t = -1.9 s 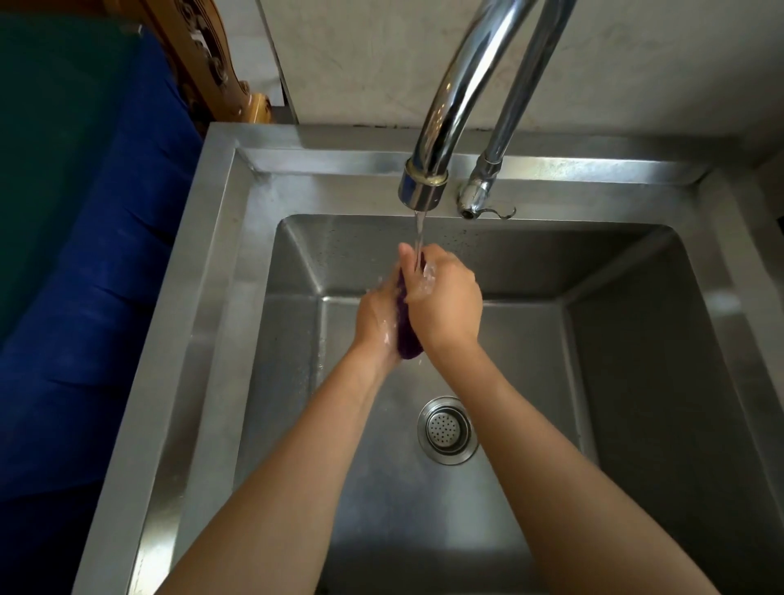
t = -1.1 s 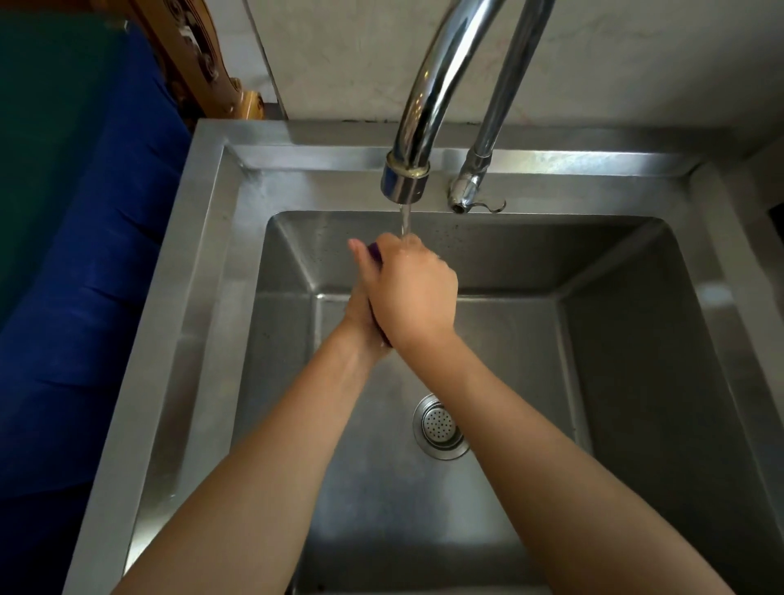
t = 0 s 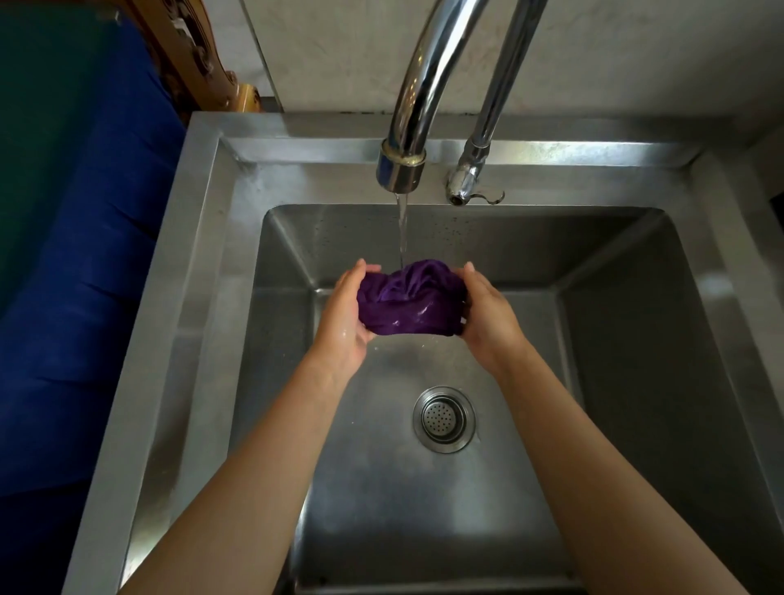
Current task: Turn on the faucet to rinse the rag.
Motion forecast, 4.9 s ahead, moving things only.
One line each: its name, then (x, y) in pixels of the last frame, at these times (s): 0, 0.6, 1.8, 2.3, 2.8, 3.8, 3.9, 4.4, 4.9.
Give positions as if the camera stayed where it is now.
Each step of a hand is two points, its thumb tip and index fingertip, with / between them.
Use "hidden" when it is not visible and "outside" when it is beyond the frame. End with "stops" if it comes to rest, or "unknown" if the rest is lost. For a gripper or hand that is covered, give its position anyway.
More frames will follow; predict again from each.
purple rag: (413, 299) (409, 302) (404, 297) (396, 298) (415, 278) (399, 279) (402, 281) (415, 282) (432, 292)
left hand: (367, 260)/(382, 270) (369, 264)/(376, 252) (389, 267)/(404, 289) (392, 260)/(410, 278) (390, 241)/(380, 256) (399, 204)/(412, 228) (399, 208)/(407, 235) (405, 244)/(404, 241) (420, 250)/(420, 245)
right hand: (464, 264)/(438, 276) (427, 316)/(423, 284) (413, 241)/(414, 276) (387, 243)/(405, 270) (439, 221)/(423, 258) (379, 309)/(405, 307) (379, 302)/(404, 308) (424, 273)/(429, 256) (473, 174)/(461, 196)

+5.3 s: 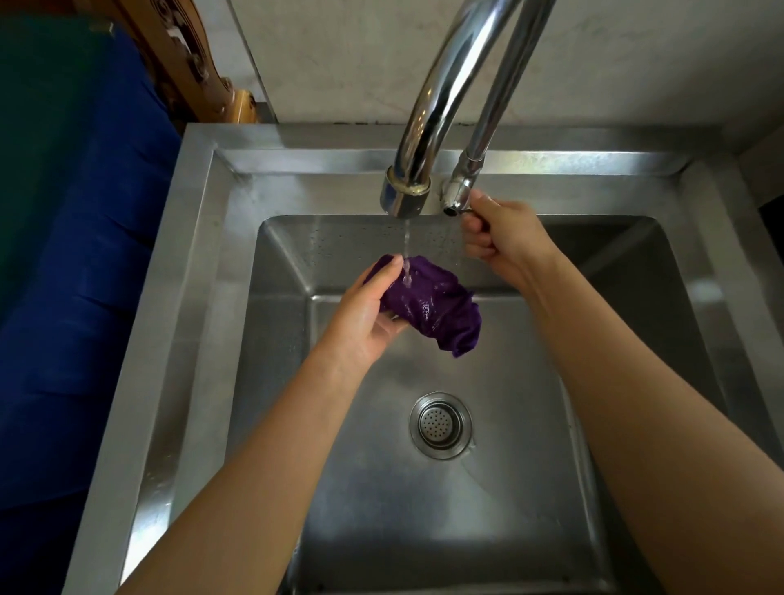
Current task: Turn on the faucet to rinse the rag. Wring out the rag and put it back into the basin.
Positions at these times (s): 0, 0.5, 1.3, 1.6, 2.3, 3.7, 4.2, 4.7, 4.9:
purple rag: (429, 302) (411, 303) (403, 298) (414, 312) (410, 302) (403, 306) (414, 301) (412, 322) (411, 313)
left hand: (407, 260)/(409, 259) (401, 268)/(404, 262) (397, 248)/(404, 243) (400, 256)/(398, 256) (392, 223)/(396, 237) (360, 233)/(375, 268) (390, 229)/(394, 265) (401, 254)/(405, 288) (356, 260)/(401, 285)
right hand: (471, 194)/(461, 207) (430, 291)/(415, 302) (416, 254)/(394, 279) (468, 277)/(458, 265) (444, 272)/(422, 307) (441, 264)/(432, 300) (452, 262)/(440, 311) (431, 306)/(412, 327) (446, 278)/(437, 308)

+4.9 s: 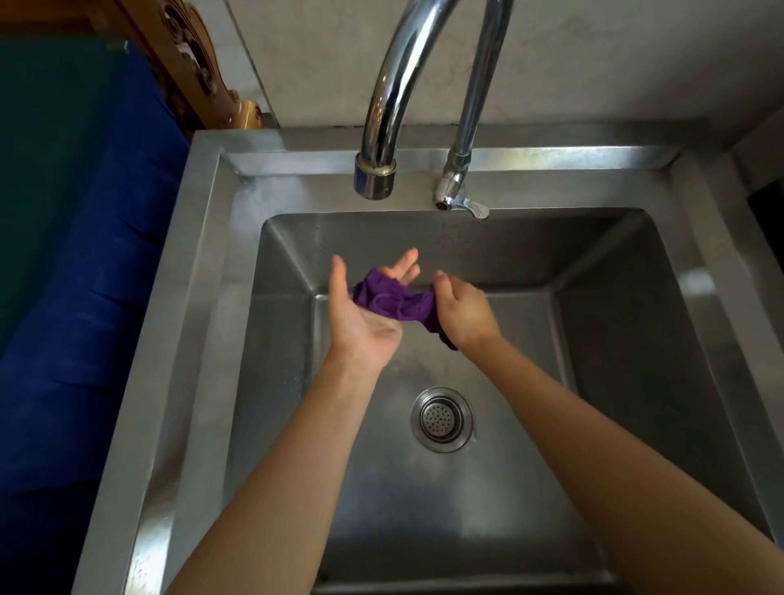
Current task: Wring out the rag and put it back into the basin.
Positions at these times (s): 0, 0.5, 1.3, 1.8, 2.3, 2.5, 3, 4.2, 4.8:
purple rag: (407, 303) (397, 315) (413, 314) (417, 312) (405, 292) (405, 306) (417, 298) (468, 286) (532, 315)
left hand: (353, 253)/(395, 275) (399, 287)/(419, 311) (395, 232)/(412, 278) (373, 250)/(387, 276) (404, 281)/(402, 305) (390, 281)/(391, 292) (401, 243)/(393, 296) (439, 236)/(434, 265) (510, 308)/(526, 308)
right hand: (440, 269)/(432, 299) (407, 287)/(417, 274) (424, 294)/(405, 320) (429, 279)/(433, 262) (368, 319)/(377, 277) (386, 264)/(406, 283) (424, 252)/(417, 299) (471, 245)/(467, 262) (570, 268)/(546, 284)

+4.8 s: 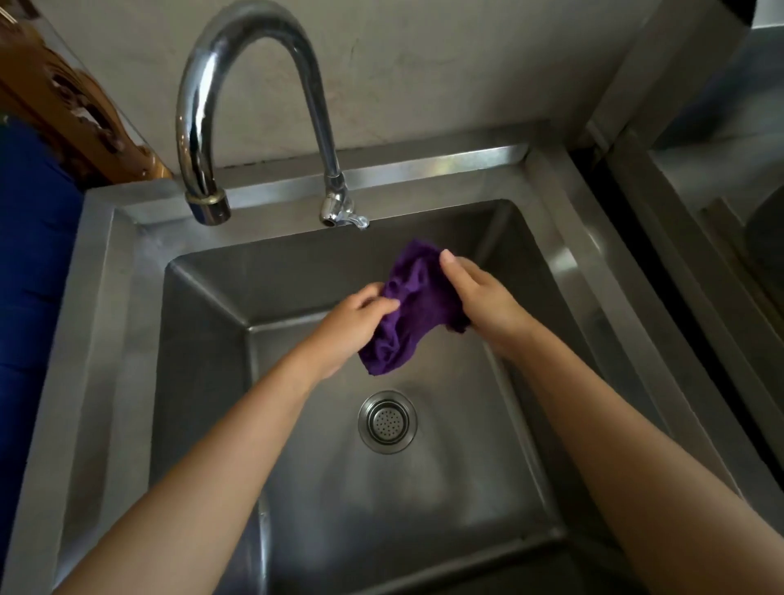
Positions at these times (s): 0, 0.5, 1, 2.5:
purple rag: (415, 303) (452, 313) (761, 234) outside
left hand: (397, 300)/(408, 298) (437, 300)/(428, 278) (683, 238)/(717, 103) outside
right hand: (435, 257)/(424, 274) (484, 281)/(476, 257) outside outside

